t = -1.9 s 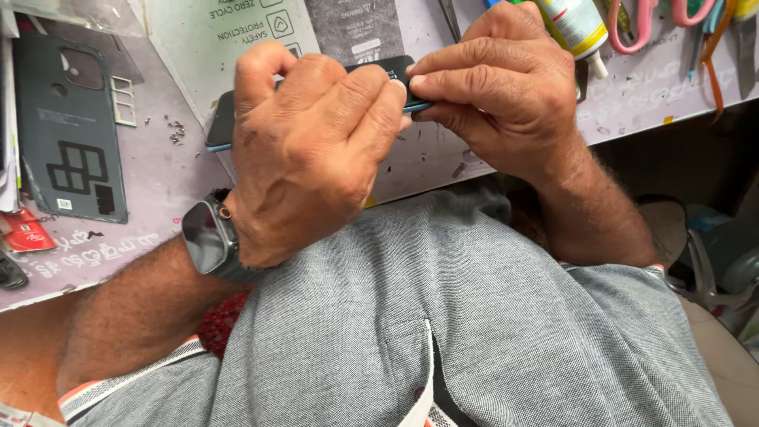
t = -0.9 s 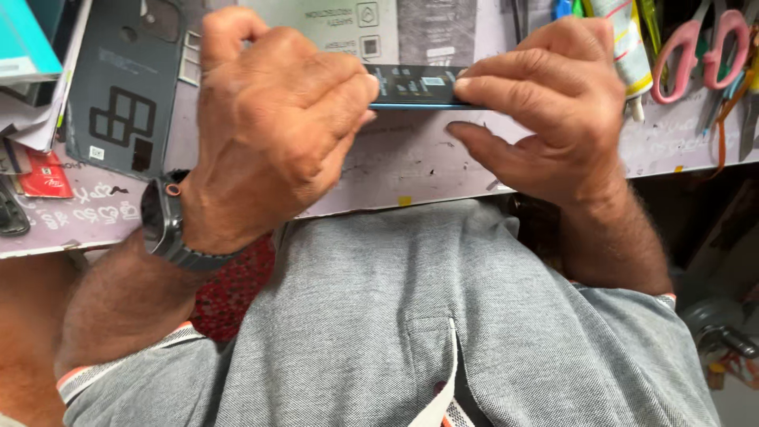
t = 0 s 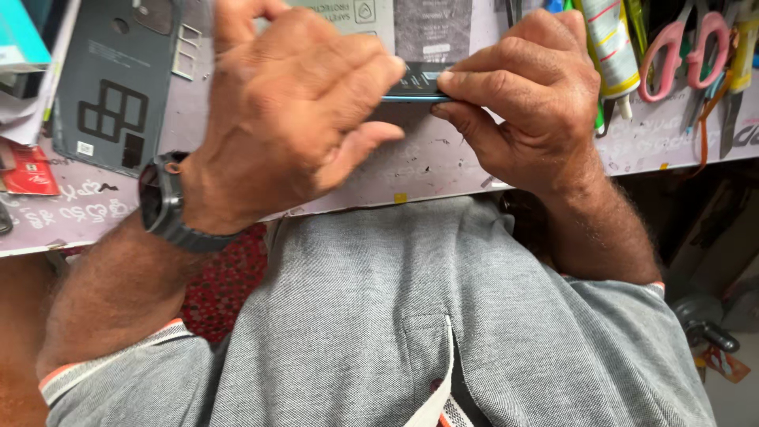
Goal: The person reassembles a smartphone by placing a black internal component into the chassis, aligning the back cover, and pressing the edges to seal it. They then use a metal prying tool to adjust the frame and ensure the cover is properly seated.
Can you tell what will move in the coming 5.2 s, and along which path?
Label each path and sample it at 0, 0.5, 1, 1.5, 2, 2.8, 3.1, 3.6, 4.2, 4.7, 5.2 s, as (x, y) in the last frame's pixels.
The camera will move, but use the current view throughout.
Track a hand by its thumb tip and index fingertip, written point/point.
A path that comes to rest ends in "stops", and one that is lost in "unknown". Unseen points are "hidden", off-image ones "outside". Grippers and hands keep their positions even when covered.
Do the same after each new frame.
blue-framed smartphone without back cover: (397, 81) (376, 75) (388, 88) (444, 101) (470, 100) (405, 88) (405, 87) (392, 100) (463, 117) (417, 123) (415, 115)
left hand: (375, 126)/(378, 79) (341, 97)/(344, 85) (343, 122)/(323, 67) (427, 124)/(439, 92) (478, 164)/(464, 83) (518, 119)/(534, 66) (505, 131)/(525, 89) (490, 127)/(491, 103) (492, 142)/(475, 104) (434, 135)/(408, 121) (426, 139)/(399, 67)
right hand: (433, 108)/(451, 89) (423, 97)/(428, 77) (434, 96)/(455, 73) (450, 124)/(477, 70) (500, 122)/(530, 82) (490, 88)/(500, 64) (471, 104)/(494, 74) (458, 128)/(478, 94) (452, 131)/(483, 92) (417, 139)/(439, 107) (468, 115)/(487, 80)

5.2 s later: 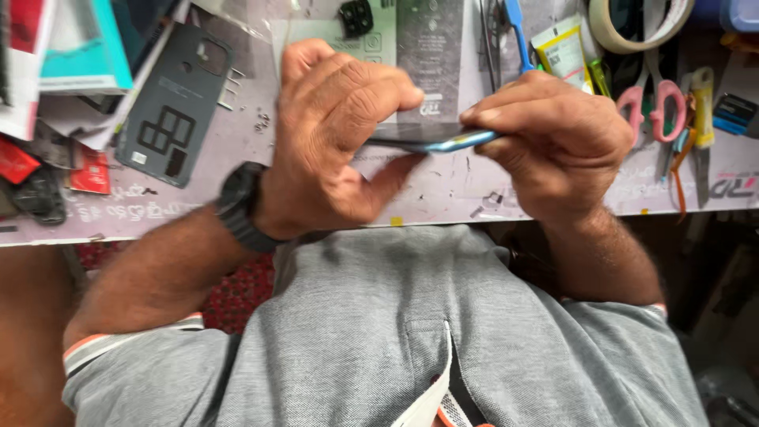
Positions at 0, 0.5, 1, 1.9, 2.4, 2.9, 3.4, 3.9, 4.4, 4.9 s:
blue-framed smartphone without back cover: (427, 138) (437, 121) (388, 124) (415, 122) (414, 124) (403, 124) (385, 124) (378, 131) (372, 131) (389, 120)
left hand: (436, 155)/(417, 100) (416, 128)/(415, 125) (428, 127)/(428, 131) (394, 137)/(387, 139) (394, 134)/(392, 135) (383, 138)/(385, 131) (358, 146)/(350, 131) (362, 147)/(358, 140) (350, 147)/(347, 135) (354, 149)/(345, 122)
right hand: (467, 141)/(481, 114) (444, 135)/(460, 109) (445, 139)/(461, 122) (433, 140)/(443, 120) (423, 142)/(432, 124) (418, 140)/(420, 124) (418, 135)/(414, 121) (392, 144)/(392, 133) (392, 139)/(394, 128) (425, 122)/(436, 97)

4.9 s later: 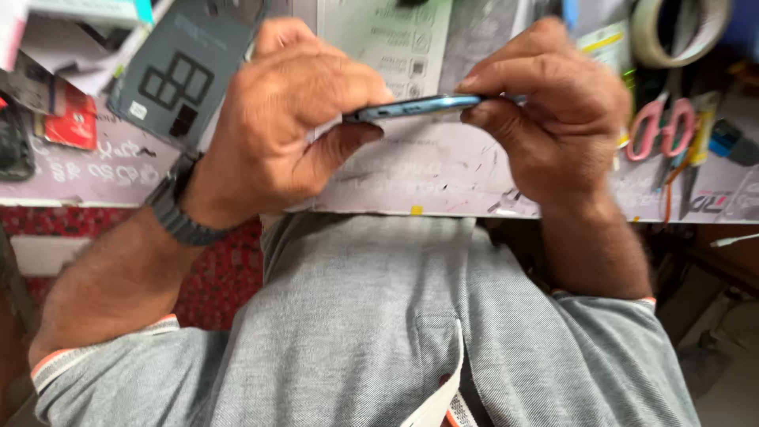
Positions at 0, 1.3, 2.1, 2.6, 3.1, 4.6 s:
blue-framed smartphone without back cover: (425, 107) (468, 126) (433, 93) (408, 99) (423, 30) (388, 48)
left hand: (383, 134)/(381, 103) (458, 150)/(460, 116) (412, 106)/(402, 104) (379, 106)/(363, 101) (452, 119)/outside (388, 55)/outside
right hand: (458, 114)/(476, 89) (458, 138)/(484, 107) (481, 80)/(492, 65) (469, 85)/(479, 75) (462, 68)/(438, 69) (448, 152)/(399, 87)

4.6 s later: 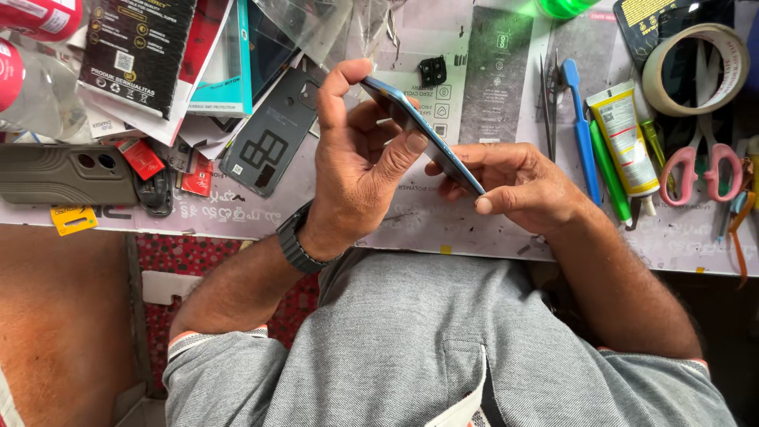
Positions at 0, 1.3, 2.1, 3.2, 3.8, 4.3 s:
blue-framed smartphone without back cover: (425, 135) (414, 129) (399, 168) (384, 149) (391, 138) (397, 147)
left hand: (420, 142)/(369, 79) (352, 99)/(392, 109) (376, 146)/(424, 132) (342, 161)/(390, 113) (343, 131)/(380, 126) (441, 186)/(390, 132)
right hand: (482, 210)/(441, 161) (449, 179)/(451, 142) (427, 202)/(443, 173) (444, 207)/(457, 185) (439, 191)/(462, 180) (455, 174)/(466, 163)

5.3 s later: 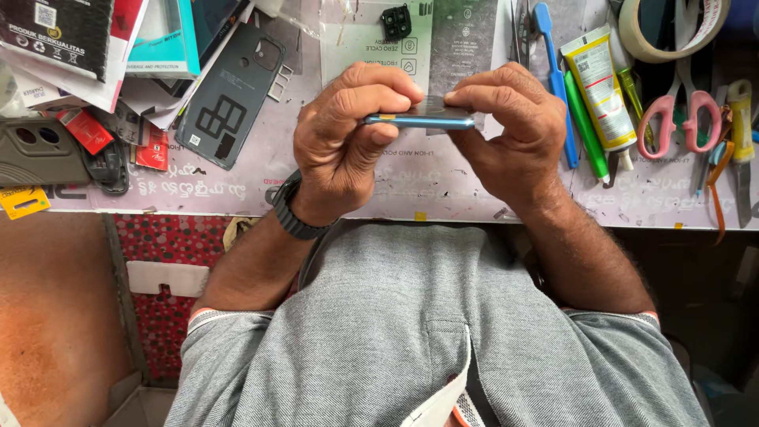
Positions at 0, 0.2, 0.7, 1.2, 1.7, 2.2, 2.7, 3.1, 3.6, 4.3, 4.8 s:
blue-framed smartphone without back cover: (419, 116) (428, 114) (444, 109) (443, 102) (399, 84) (400, 80) (415, 92) (430, 101) (435, 109) (428, 108) (446, 66)
left hand: (396, 133)/(404, 108) (403, 137)/(413, 105) (446, 120)/(441, 96) (418, 107)/(424, 86) (387, 73)/(388, 37) (422, 92)/(399, 71) (393, 78)/(373, 69) (365, 58)/(366, 66) (379, 69)/(391, 93) (387, 113)/(370, 107) (410, 77)/(399, 28)
right hand: (441, 116)/(455, 100) (436, 113)/(460, 91) (438, 126)/(462, 92) (447, 120)/(455, 82) (428, 110)/(440, 89) (419, 102)/(425, 85) (466, 115)/(474, 98) (512, 96)/(500, 96) (492, 114)/(502, 93) (479, 118)/(487, 95) (476, 115)/(488, 90)

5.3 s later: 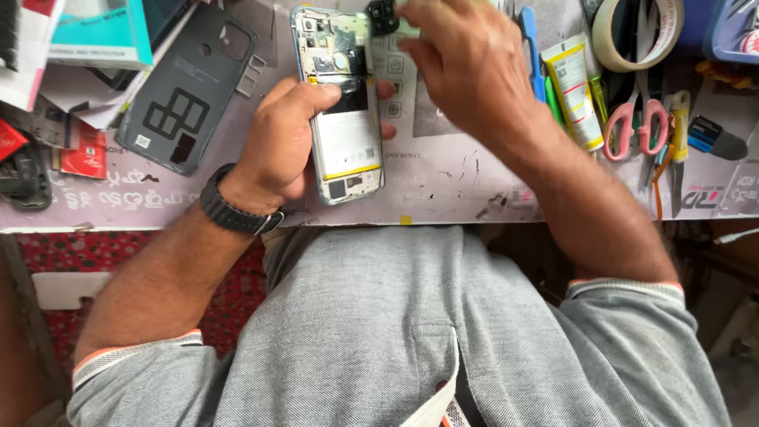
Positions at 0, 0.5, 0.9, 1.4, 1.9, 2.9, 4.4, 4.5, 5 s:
blue-framed smartphone without back cover: (339, 104) (366, 117) (377, 111) (379, 98) (383, 95) (398, 99) stops
small black camera lens cover: (382, 17) (423, 9) (414, 73) (415, 66) (420, 58) (524, 25) (429, 79) (430, 78) (477, 67)
left hand: (329, 91)/(372, 72) (357, 110)/(381, 100) (379, 89)/(392, 75) (399, 89)/(392, 67) (401, 92)/(391, 63) (401, 91)/outside (419, 98)/(413, 96) (417, 96)/(412, 94) (403, 96)/(414, 92)
right hand: (408, 41)/(406, 18) (424, 28)/(436, 17) (430, 96)/(441, 81) (419, 98)/(431, 77) (418, 103)/(441, 24) (509, 54)/(523, 12) (427, 119)/(452, 50) (425, 124)/(447, 49) (457, 115)/(489, 51)

